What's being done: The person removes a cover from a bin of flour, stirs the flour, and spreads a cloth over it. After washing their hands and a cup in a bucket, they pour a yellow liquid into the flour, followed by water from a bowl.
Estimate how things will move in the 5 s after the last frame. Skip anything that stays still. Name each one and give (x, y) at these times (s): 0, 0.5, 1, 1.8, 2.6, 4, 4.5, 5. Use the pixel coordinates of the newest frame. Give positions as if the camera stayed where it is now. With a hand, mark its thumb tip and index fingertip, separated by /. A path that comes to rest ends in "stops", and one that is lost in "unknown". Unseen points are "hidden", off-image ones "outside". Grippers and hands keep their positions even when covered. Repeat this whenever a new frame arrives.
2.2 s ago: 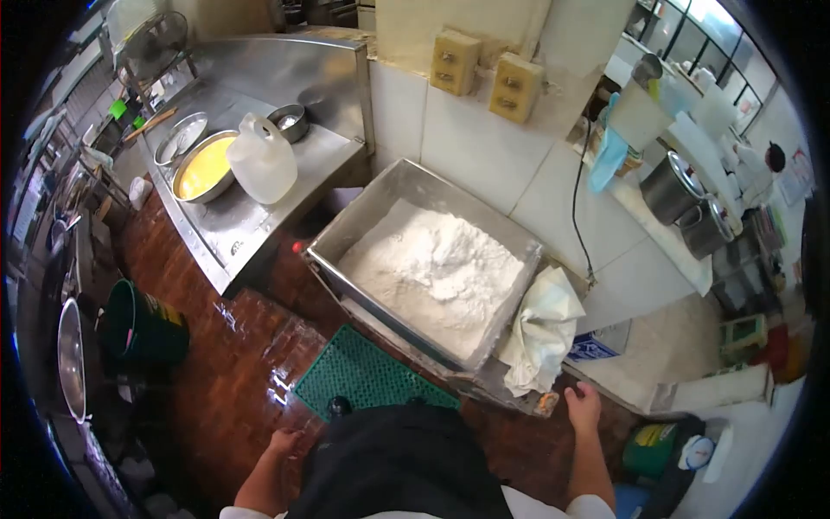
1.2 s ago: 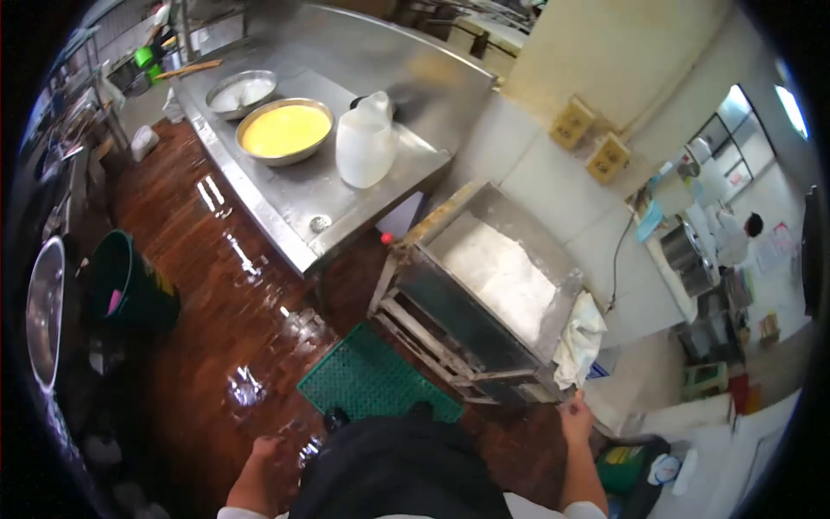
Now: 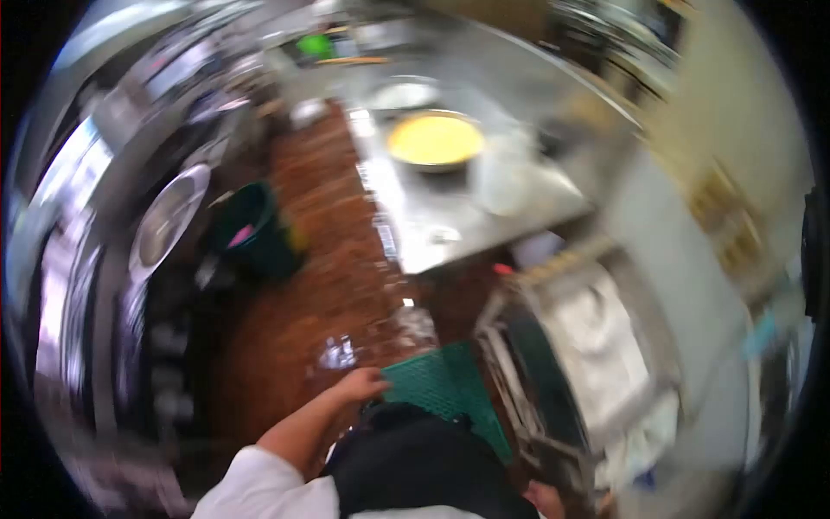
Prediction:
pink plastic cup: (241, 236) (241, 236) (241, 236) (241, 236) (241, 224) (269, 155) (267, 143) (247, 147)
left hand: (386, 383)/(382, 378) (289, 433)/(290, 440) (240, 382)/(244, 386) (238, 217)/(237, 217) (243, 222)/(243, 225) (281, 159)/(283, 160) (274, 153)/(283, 156) (241, 150)/(237, 146)
right hand: (532, 479)/(530, 486) (463, 414)/(471, 419) (353, 330)/(363, 332) (341, 222)/(344, 225) (298, 199)/(307, 203) (262, 158)/(276, 154) (258, 149)/(273, 139) (283, 165)/(280, 170)

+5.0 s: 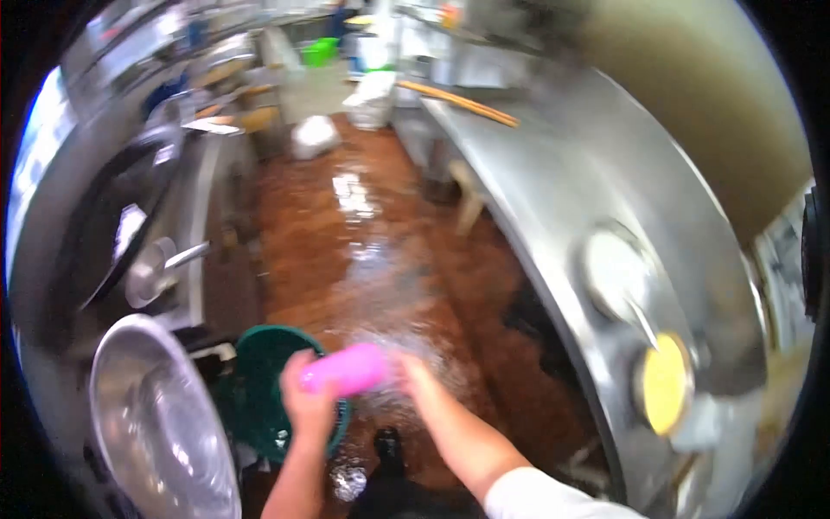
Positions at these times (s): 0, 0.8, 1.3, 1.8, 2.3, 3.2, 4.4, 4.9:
pink plastic cup: (348, 370) (330, 385) (330, 385) (330, 385) (330, 385) hidden hidden hidden
large steel mixing bowl: (663, 383) (663, 383) (663, 383) (663, 380) (660, 382) (677, 472) hidden outside
left hand: (331, 377)/(308, 354) (478, 415)/(472, 407) (634, 355)/(620, 353) (644, 344)/(634, 344) (634, 349)/(633, 344) (667, 437)/(673, 431) (687, 518)/(691, 516) (692, 513)/(690, 514)
right hand: (389, 348)/(382, 354) (607, 489)/(612, 478) (681, 422)/(674, 421) (683, 405)/(672, 406) (676, 409)/(674, 406) (675, 501)/(674, 496) unknown

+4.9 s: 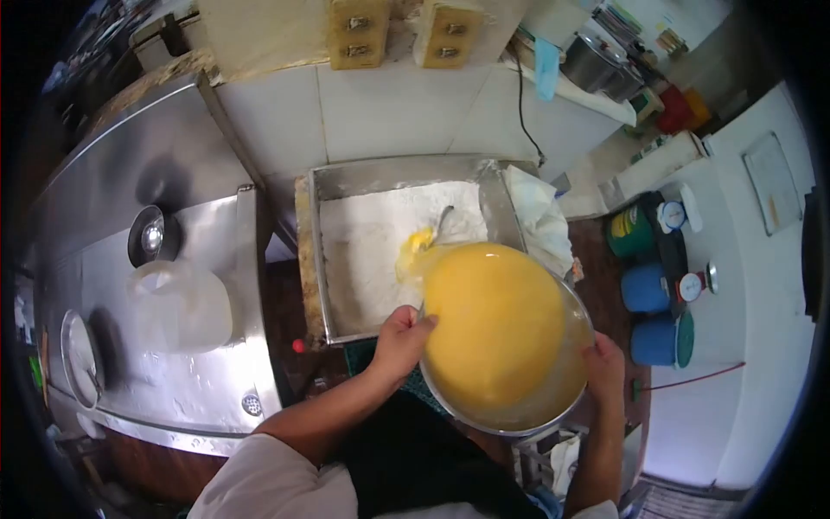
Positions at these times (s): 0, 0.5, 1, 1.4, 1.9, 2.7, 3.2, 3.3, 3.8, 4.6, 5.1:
large steel mixing bowl: (506, 340) (507, 336) (473, 338) (475, 338) (534, 319) (519, 299) (547, 279) (547, 276) (550, 293) (445, 462) outside
left hand: (433, 316)/(426, 323) (430, 313)/(425, 323) (381, 318)/(382, 335) (379, 321)/(384, 336) (445, 304)/(450, 316) (424, 311)/(437, 317) (462, 304)/(480, 306) (464, 303)/(482, 306) (459, 298)/(473, 305) (404, 500)/(404, 482) outside
right hand: (586, 342)/(581, 331) (594, 332)/(587, 319) (565, 314)/(556, 304) (568, 307)/(560, 300) (624, 288)/(616, 282) (610, 239)/(597, 226) (625, 205)/(616, 185) (627, 199)/(620, 177) (642, 241)/(645, 214) (520, 406)/(519, 386) (388, 468)/(381, 457)

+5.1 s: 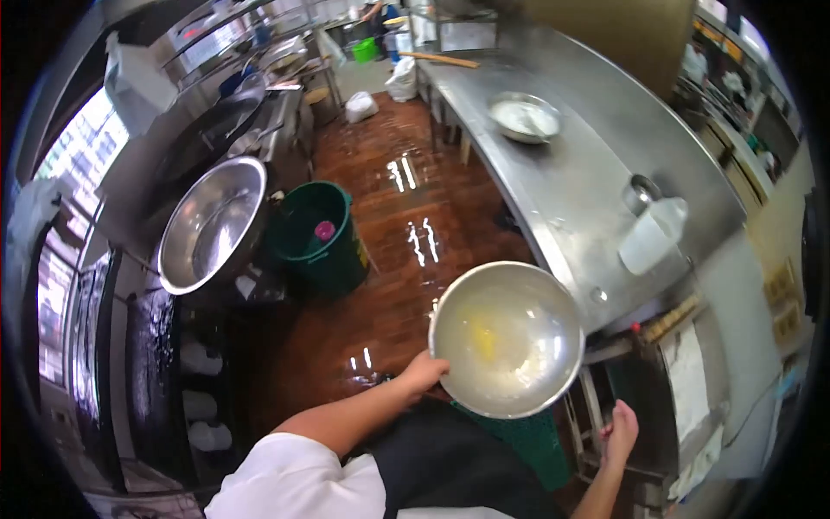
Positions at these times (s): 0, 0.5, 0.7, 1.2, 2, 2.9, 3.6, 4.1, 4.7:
pink plastic cup: (324, 231) (324, 231) (324, 231) (324, 231) (324, 232) (306, 193) (320, 198) (321, 194) (306, 181)
large steel mixing bowl: (506, 340) (336, 293) (323, 287) (321, 279) (319, 265) (313, 249) (314, 247) (316, 248) (318, 253)
left hand: (449, 368)/(454, 358) (305, 329)/(308, 322) (295, 320)/(298, 316) (307, 302)/(307, 303) (308, 280)/(308, 285) stops
right hand: (619, 406)/(618, 400) (427, 284)/(435, 279) (384, 241)/(388, 235) (332, 229)/(331, 231) (334, 235)/(338, 238) (325, 192)/(329, 192) (323, 215)/(325, 213) (317, 212)/(330, 215) (321, 192)/(328, 189)

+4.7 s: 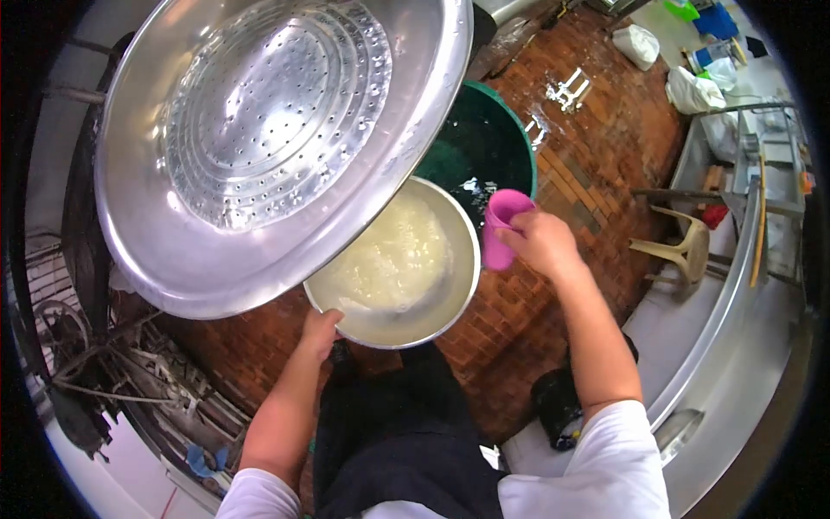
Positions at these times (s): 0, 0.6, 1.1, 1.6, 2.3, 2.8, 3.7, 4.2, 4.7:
pink plastic cup: (506, 228) (443, 209) (462, 199) (505, 215) (510, 350) (481, 157) (452, 151) stops
large steel mixing bowl: (392, 262) (386, 270) (384, 265) (384, 263) (406, 281) (408, 299) (410, 502) outside outside
left hand: (341, 309)/(342, 299) (338, 320)/(335, 304) (338, 317)/(338, 302) (337, 320)/(338, 303) (350, 336)/(354, 319) (339, 346)/(344, 324) (353, 483)/(378, 472) outside outside/(393, 512)
right hand: (502, 232)/(516, 233) (457, 203)/(457, 199) (470, 213)/(468, 216) (522, 258)/(532, 256) (446, 360)/(475, 332) (521, 201)/(552, 170) outside/(376, 512) outside outside

